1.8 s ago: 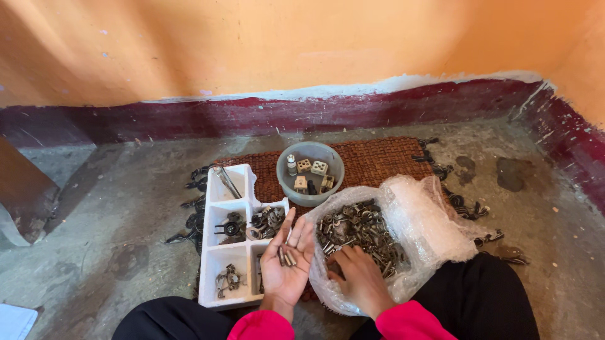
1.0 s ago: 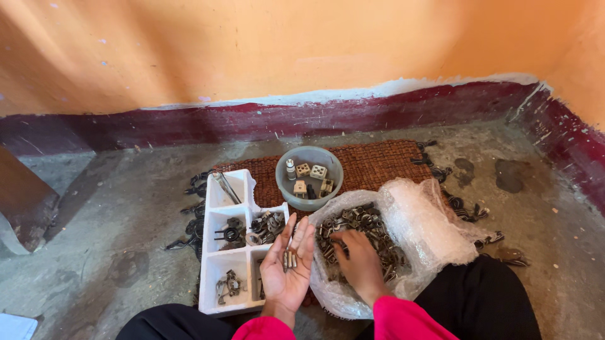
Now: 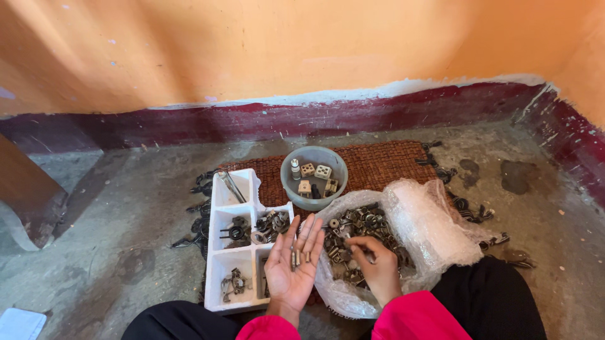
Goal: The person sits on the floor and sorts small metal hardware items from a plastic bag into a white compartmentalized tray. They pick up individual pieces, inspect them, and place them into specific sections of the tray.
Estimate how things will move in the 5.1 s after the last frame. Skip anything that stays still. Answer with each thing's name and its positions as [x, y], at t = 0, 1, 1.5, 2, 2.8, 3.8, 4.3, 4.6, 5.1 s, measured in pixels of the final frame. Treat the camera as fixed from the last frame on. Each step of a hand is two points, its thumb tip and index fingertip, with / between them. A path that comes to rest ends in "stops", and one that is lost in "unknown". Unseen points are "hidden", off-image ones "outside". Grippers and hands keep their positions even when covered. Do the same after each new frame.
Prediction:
short metal cylinder: [348, 245] [367, 237] [336, 234] hidden hidden hidden hidden hidden hidden
short metal cylinder: hidden hidden hidden hidden hidden [360, 242] [351, 246] [316, 256] hidden
left hand: [279, 235]/[298, 218] [284, 234]/[305, 217] [284, 233]/[308, 217] [285, 234]/[307, 219] [284, 234]/[307, 218] [291, 238]/[305, 219] [289, 235]/[309, 219] [288, 235]/[310, 217] [287, 235]/[308, 221]
right hand: [353, 249]/[350, 241] [367, 243]/[362, 233] [345, 234]/[338, 229] [342, 261]/[340, 251] [335, 257]/[336, 247] [370, 239]/[360, 236] [356, 249]/[349, 236] [327, 258]/[319, 244] [384, 240]/[381, 233]

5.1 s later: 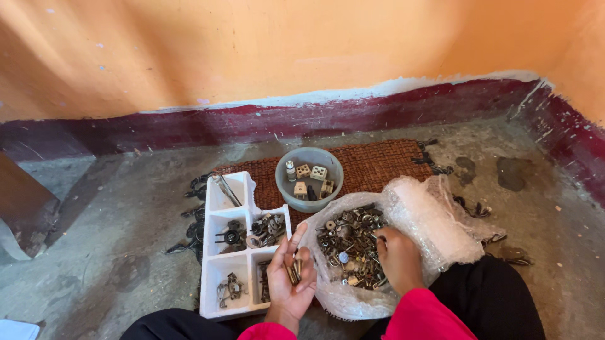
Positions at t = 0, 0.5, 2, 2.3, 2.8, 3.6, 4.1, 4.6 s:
bunch of small metal cylinders: [294, 272] [295, 274] [314, 272] [332, 271] [335, 264] [348, 269] [356, 213] [362, 242]
left hand: [282, 239]/[303, 224] [285, 240]/[299, 239] [290, 240]/[314, 222] [307, 244]/[332, 226] [301, 250]/[321, 230] [305, 248]/[333, 227] [312, 221]/[343, 198] [330, 231]/[346, 210]
right hand: [381, 241]/[378, 234] [374, 236]/[377, 233] [356, 254]/[337, 243] [350, 257]/[334, 248] [362, 241]/[335, 234] [379, 246]/[357, 229] [400, 220]/[378, 202] [375, 234]/[363, 219]

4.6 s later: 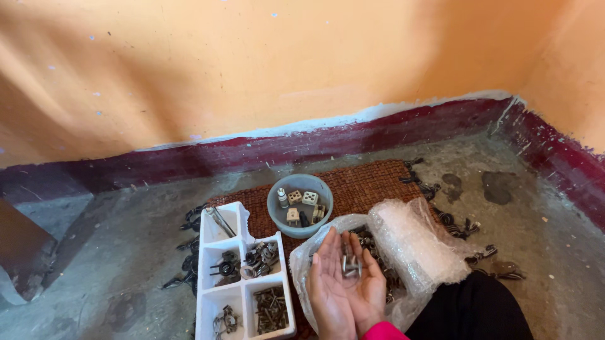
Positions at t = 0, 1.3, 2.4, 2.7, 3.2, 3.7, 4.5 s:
bunch of small metal cylinders: [351, 266] [348, 289] [324, 277] [318, 273] [332, 277] [228, 247] hidden
left hand: [316, 259]/[332, 236] [303, 246]/[331, 223] [309, 258]/[323, 230] [296, 252]/[317, 224] [316, 258]/[332, 235] [220, 245]/[224, 231] [180, 226]/[195, 227]
right hand: [364, 257]/[352, 243] [355, 268]/[349, 255] [414, 258]/[384, 249] [398, 264]/[370, 258] [396, 265]/[369, 259] [391, 267]/[367, 261] [390, 267]/[366, 260]

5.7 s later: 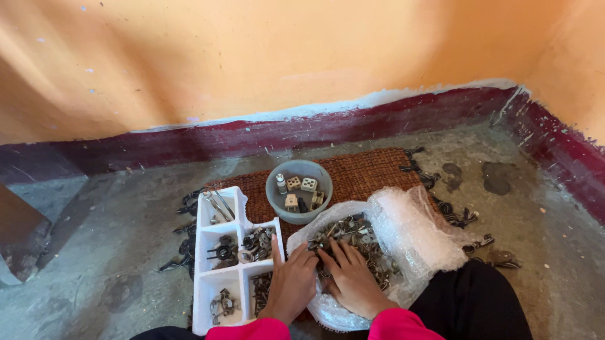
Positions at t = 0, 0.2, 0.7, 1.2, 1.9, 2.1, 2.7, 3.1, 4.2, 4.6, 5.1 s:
thin metal pin: hidden hidden hidden hidden hidden hidden hidden [351, 251] [334, 271] [322, 256] [325, 263]
left hand: [307, 271]/[314, 258] [305, 271]/[311, 263] [305, 271]/[312, 261] [304, 270]/[311, 261] [304, 270]/[311, 260] [304, 270]/[312, 261] [304, 268]/[312, 261] [306, 268]/[313, 259] [329, 270]/[333, 261] [317, 261]/[322, 251] [320, 270]/[325, 260]
right hand: [326, 281]/[322, 246] [339, 299]/[327, 277] [360, 266]/[364, 253] [369, 305]/[354, 260] [341, 255]/[335, 239] [365, 261]/[355, 248] [345, 270]/[345, 256] [361, 251]/[357, 235] [340, 268]/[333, 244] [359, 253]/[351, 247] [341, 274]/[339, 255]

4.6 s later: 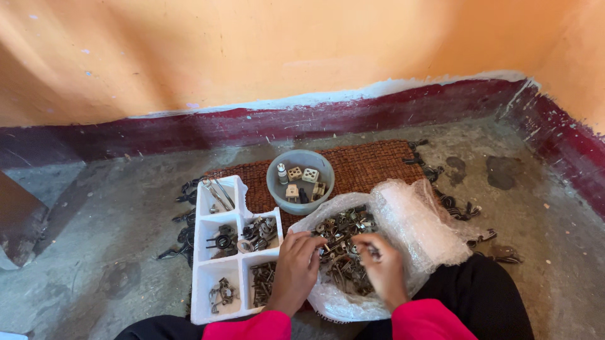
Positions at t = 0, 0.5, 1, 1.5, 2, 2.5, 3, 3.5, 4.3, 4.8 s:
thin metal pin: [322, 247] [326, 255] [336, 254] [319, 229] [319, 210] [316, 214] [207, 233] hidden hidden hidden
left hand: [318, 252]/[323, 242] [320, 262]/[326, 252] [329, 262]/[331, 248] [315, 236]/[316, 223] [312, 222]/[312, 210] [307, 223]/[313, 220] [202, 237]/[199, 231] [284, 245]/[288, 235] [328, 301]/[320, 291] [322, 274]/[321, 272]
right hand: [360, 245]/[352, 239] [342, 265]/[340, 247] [344, 255]/[340, 251] [357, 244]/[344, 239] [357, 244]/[344, 239] [356, 244]/[343, 239] [354, 244]/[342, 239] [334, 275]/[336, 237] [349, 248]/[348, 234] [336, 254]/[331, 245]

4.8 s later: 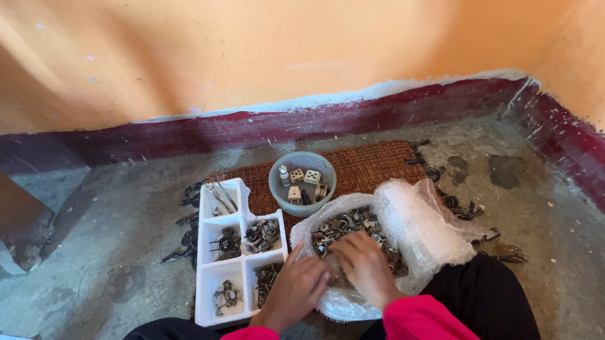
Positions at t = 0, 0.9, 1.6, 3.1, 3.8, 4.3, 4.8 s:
small metal clip: hidden [367, 247] [358, 255] [352, 248] [336, 227] [308, 234] hidden
left hand: [326, 275]/[325, 273] [269, 236]/[315, 228] [305, 261]/[309, 227] [350, 251]/[350, 239] [334, 236]/[333, 232] [306, 238]/[305, 233] [204, 287]/[201, 277]
right hand: [339, 255]/[334, 246] [373, 249]/[363, 238] [363, 266]/[356, 265] [359, 255]/[361, 238] [370, 247]/[364, 238] [371, 247]/[365, 240] [377, 245]/[371, 238]

